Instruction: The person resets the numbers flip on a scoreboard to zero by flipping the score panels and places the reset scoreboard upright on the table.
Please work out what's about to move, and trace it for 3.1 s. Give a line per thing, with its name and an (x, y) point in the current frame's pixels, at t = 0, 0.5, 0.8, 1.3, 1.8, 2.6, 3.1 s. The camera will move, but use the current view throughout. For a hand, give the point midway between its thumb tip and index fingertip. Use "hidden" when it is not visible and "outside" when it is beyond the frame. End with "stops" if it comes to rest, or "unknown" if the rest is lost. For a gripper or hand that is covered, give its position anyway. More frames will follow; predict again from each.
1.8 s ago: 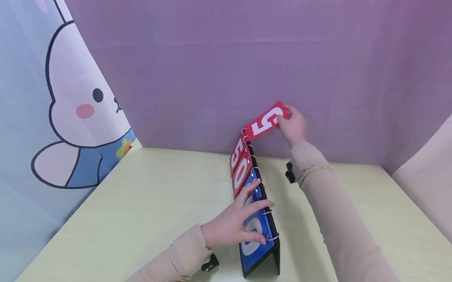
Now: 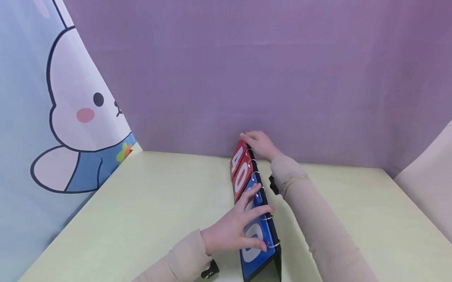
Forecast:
right hand: (240, 139) (251, 154) (255, 155) (258, 158) (281, 145) (286, 120) unknown

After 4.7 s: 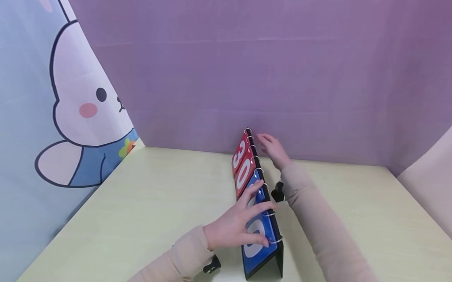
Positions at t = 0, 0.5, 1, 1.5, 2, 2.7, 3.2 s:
right hand: (254, 139) (264, 158) (274, 162) (277, 160) (280, 156) (286, 147) unknown

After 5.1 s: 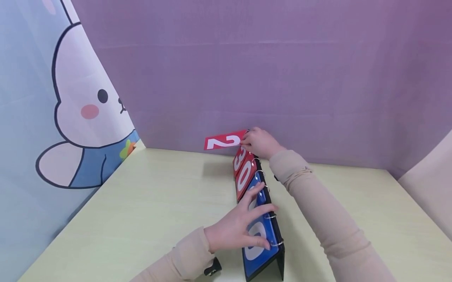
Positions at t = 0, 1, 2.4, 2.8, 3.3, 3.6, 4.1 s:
right hand: (240, 147) (255, 149) (267, 162) (269, 161) (274, 155) (283, 146) unknown

